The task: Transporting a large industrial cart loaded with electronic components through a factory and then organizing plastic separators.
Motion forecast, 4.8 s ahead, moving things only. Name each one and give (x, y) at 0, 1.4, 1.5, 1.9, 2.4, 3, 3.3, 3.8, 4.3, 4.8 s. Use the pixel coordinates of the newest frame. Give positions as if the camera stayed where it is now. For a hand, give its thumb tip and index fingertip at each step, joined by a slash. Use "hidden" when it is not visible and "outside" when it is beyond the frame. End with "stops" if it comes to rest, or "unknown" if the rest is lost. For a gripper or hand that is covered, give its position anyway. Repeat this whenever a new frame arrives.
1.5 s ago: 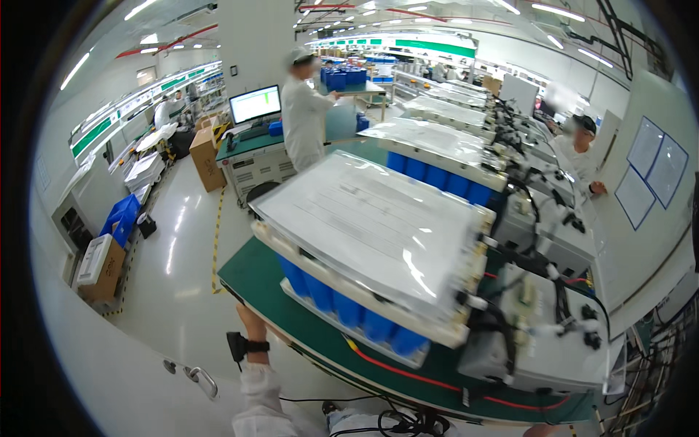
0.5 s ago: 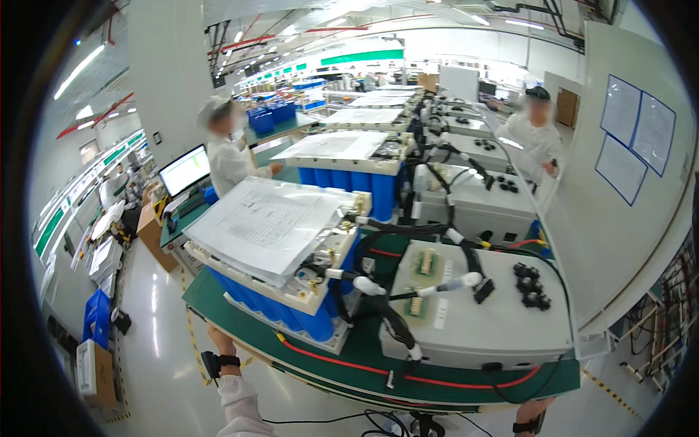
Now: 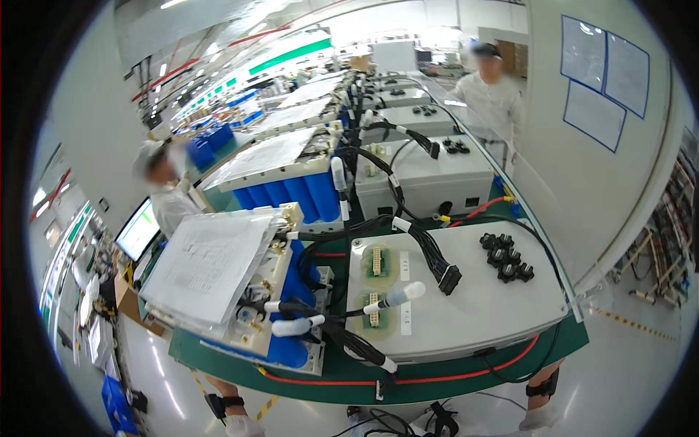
large green three-shelf cart loaded with battery packs: (349, 251) (332, 211) (336, 209) (350, 195) (340, 200) (329, 226) (334, 236) (324, 221) (320, 209) (322, 204)
left hand: (210, 359)/(213, 355) (213, 267)/(215, 264) (219, 255)/(222, 253) (244, 230)/(245, 233) (267, 205)/(262, 210) (275, 193)/(270, 200) (275, 191)/(271, 194) (281, 202)/(278, 205) (266, 198)/(264, 199) (258, 197)/(257, 198)
right hand: (545, 345)/(551, 335) (488, 370)/(497, 363) (483, 371)/(490, 363) (474, 354)/(479, 350) (463, 310)/(467, 313) (463, 315)/(468, 322) (444, 314)/(452, 326) (460, 360)/(473, 366) (464, 343)/(486, 351) (463, 344)/(483, 351)

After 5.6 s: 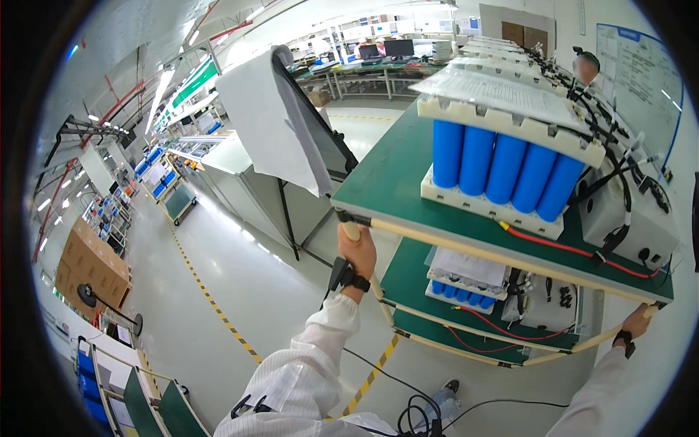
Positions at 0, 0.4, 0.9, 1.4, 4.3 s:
large green three-shelf cart loaded with battery packs: (513, 219) (518, 219) (518, 221) (505, 220) (524, 269)
left hand: (364, 226)/(361, 229) (363, 224)/(359, 226) (372, 212)/(367, 214) (378, 213)/(371, 214) (441, 205)/(436, 205)
right hand: (650, 301)/(653, 303) (646, 308)/(648, 307) (651, 316)/(656, 315) (646, 325)/(652, 332) (577, 429)/outside

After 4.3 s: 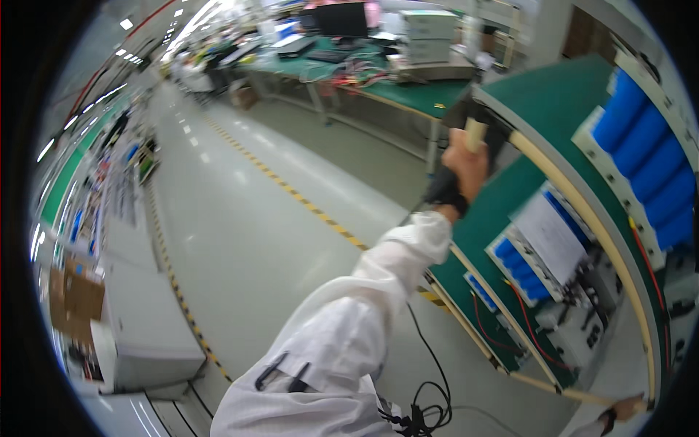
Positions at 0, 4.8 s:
large green three-shelf cart loaded with battery packs: (584, 229) (624, 243)
left hand: (481, 139)/(470, 141) (607, 205)/(606, 203)
right hand: (638, 391)/(640, 399) (636, 323)/(632, 327)

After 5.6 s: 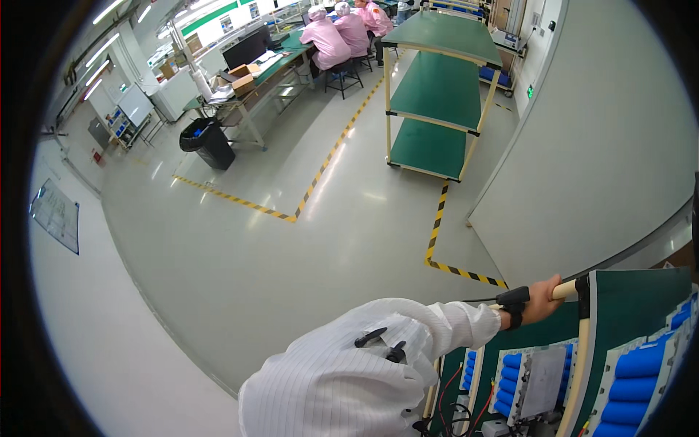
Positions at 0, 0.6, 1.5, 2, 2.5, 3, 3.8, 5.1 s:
large green three-shelf cart loaded with battery packs: (584, 366) (610, 377) (627, 358) (636, 375) (639, 379) stops
left hand: (562, 294)/(558, 288) (604, 312)/(600, 309) (593, 324)/(595, 322) (599, 333)/(601, 327) (596, 331)/(596, 325) (603, 336)/(603, 332) (596, 331)/(597, 324) (583, 313)/(580, 305)

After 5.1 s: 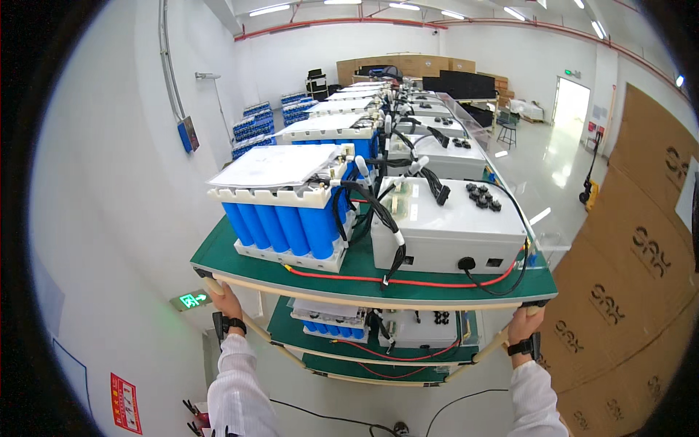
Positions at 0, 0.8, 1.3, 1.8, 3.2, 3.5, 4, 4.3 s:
large green three-shelf cart loaded with battery packs: (377, 235) (351, 247) (359, 238) (356, 229) (362, 215) (365, 219) (366, 256) (384, 276)
left hand: (225, 285)/(217, 283) (235, 281)/(231, 285) (236, 279)/(232, 282) (240, 280)/(236, 284) (223, 277)/(216, 277) (265, 320)/(260, 323) (362, 430)/(363, 432) outside
right hand: (528, 300)/(534, 293) (538, 295)/(536, 305) (540, 303)/(538, 308) (549, 316)/(555, 318) (528, 323)/(530, 322) (500, 321)/(498, 325) (479, 313)/(485, 316) (472, 312)/(481, 316)

